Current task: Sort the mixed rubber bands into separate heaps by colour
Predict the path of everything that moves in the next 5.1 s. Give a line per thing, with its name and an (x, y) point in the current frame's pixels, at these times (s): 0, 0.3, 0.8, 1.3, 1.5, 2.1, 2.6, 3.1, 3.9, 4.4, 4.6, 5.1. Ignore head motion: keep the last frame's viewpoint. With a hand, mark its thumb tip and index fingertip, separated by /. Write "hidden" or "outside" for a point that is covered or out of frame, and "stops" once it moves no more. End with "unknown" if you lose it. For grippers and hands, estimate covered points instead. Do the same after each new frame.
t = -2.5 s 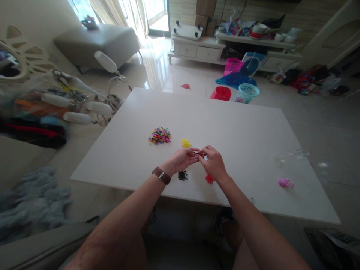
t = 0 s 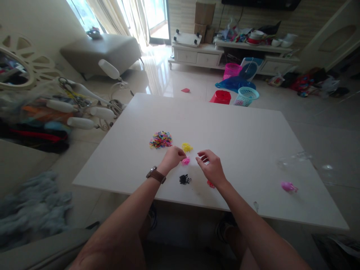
blue rubber band: hidden hidden hidden hidden hidden (164, 153) (164, 153) (164, 153) (164, 153) (172, 152) (176, 152) (185, 152)
left hand: (186, 158)/(186, 160) (185, 159)/(186, 161) (168, 152)/(171, 149) (164, 151)/(166, 147) (161, 145)/(163, 145) (162, 148)/(163, 147) (161, 150)/(166, 146) (162, 149)/(164, 150) (161, 147)/(162, 146) (162, 153)/(163, 153) (161, 152)/(162, 152) (186, 155)/(185, 153)
right hand: (198, 158)/(197, 156) (198, 159)/(197, 158) (201, 160)/(199, 160) (200, 162)/(197, 162) (200, 162)/(197, 163) (199, 164)/(197, 165) (199, 165)/(196, 167) (199, 166)/(197, 167) (199, 167)/(196, 169) (199, 167)/(197, 169) (199, 167)/(197, 169) (198, 162)/(197, 164)

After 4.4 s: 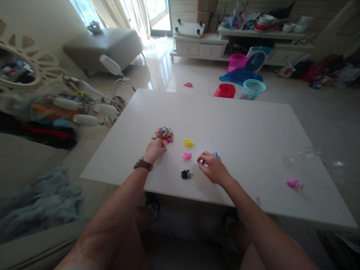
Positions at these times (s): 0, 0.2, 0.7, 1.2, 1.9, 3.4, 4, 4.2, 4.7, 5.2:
blue rubber band: (173, 148) (176, 148) (185, 147) (201, 150) (214, 150) hidden hidden hidden hidden hidden
left hand: (163, 149)/(164, 149) (162, 147)/(164, 148) (187, 151)/(186, 149) (204, 152)/(201, 151) (205, 152)/(201, 151) (195, 152)/(196, 144) (195, 148)/(196, 148) (192, 148)/(192, 146) (169, 146)/(173, 144) (159, 148)/(162, 147)
right hand: (200, 163)/(198, 165) (200, 163)/(198, 165) (199, 158)/(198, 159) (201, 152)/(200, 150) (213, 153)/(212, 154) (221, 146)/(228, 132) (223, 148)/(227, 137) (220, 149)/(223, 138) (211, 151)/(212, 143) (209, 152)/(209, 145)

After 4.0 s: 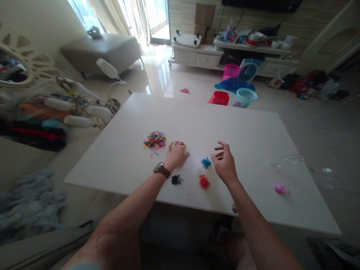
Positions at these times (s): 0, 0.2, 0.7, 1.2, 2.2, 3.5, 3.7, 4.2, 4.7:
pink rubber band: hidden hidden hidden hidden (176, 150) (190, 158) (183, 158) (179, 158) hidden
left hand: (187, 152)/(188, 153) (183, 153)/(184, 151) (161, 151)/(165, 149) (151, 152)/(154, 152) (173, 152)/(176, 152) (188, 159)/(191, 161) (183, 158)/(185, 160) (177, 159)/(180, 160) (191, 161)/(192, 163)
right hand: (212, 154)/(217, 143) (210, 154)/(213, 144) (202, 156)/(203, 148) (199, 157)/(200, 150) (199, 159)/(197, 155) (195, 159)/(194, 162) stops

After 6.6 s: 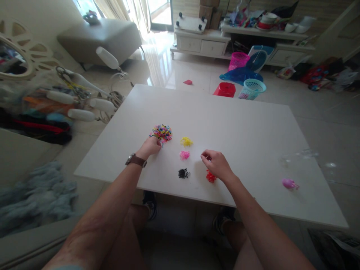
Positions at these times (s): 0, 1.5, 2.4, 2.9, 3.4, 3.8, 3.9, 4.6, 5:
blue rubber band: (162, 146) (206, 151) (215, 153) hidden hidden hidden hidden hidden hidden
pink rubber band: hidden (195, 153) (184, 152) hidden hidden hidden hidden hidden hidden
left hand: (159, 149)/(160, 149) (197, 152)/(196, 153) (182, 151)/(184, 153) (169, 141)/(169, 142) (165, 143)/(167, 145) unknown
right hand: (203, 156)/(201, 160) (209, 152)/(208, 154) (216, 154)/(216, 153) (215, 155)/(215, 156) (215, 156)/(214, 157) (214, 156)/(213, 157) stops

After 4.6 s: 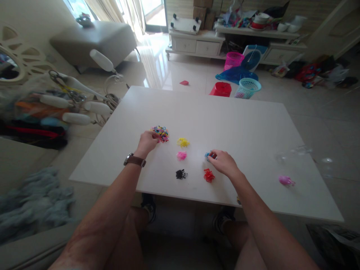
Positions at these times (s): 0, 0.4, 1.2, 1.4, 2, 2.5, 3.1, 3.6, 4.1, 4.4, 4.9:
pink rubber band: hidden hidden (180, 145) (189, 151) (192, 150) (185, 153) (183, 152) hidden hidden hidden hidden
left hand: (159, 140)/(160, 138) (161, 141)/(161, 138) (182, 145)/(181, 143) (190, 150)/(190, 148) (192, 150)/(194, 148) (187, 151)/(186, 154) (184, 151)/(186, 153) (177, 153)/(179, 155) (175, 153)/(174, 156) (193, 153)/(193, 153) (198, 156)/(198, 156)
right hand: (209, 157)/(210, 159) (208, 158)/(208, 159) (202, 156)/(199, 154) (195, 160)/(191, 151) (198, 155)/(193, 156) (196, 159)/(193, 158) (196, 161)/(192, 158) (198, 159)/(194, 158) (198, 159)/(195, 159) (196, 158)/(195, 157) (197, 156)/(194, 157)

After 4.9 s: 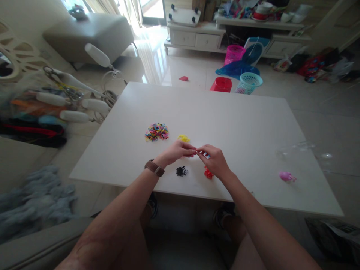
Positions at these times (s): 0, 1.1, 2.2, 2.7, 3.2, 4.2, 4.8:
red rubber band: (197, 151) (209, 168) hidden hidden hidden hidden hidden
left hand: (198, 153)/(198, 153) (188, 142)/(187, 139) (160, 136)/(162, 136) (154, 137)/(155, 135) (151, 139)/(152, 137) (152, 139)/(153, 138) (156, 140)/(157, 138)
right hand: (198, 153)/(194, 154) (213, 171)/(209, 171) (204, 160)/(206, 163) unknown

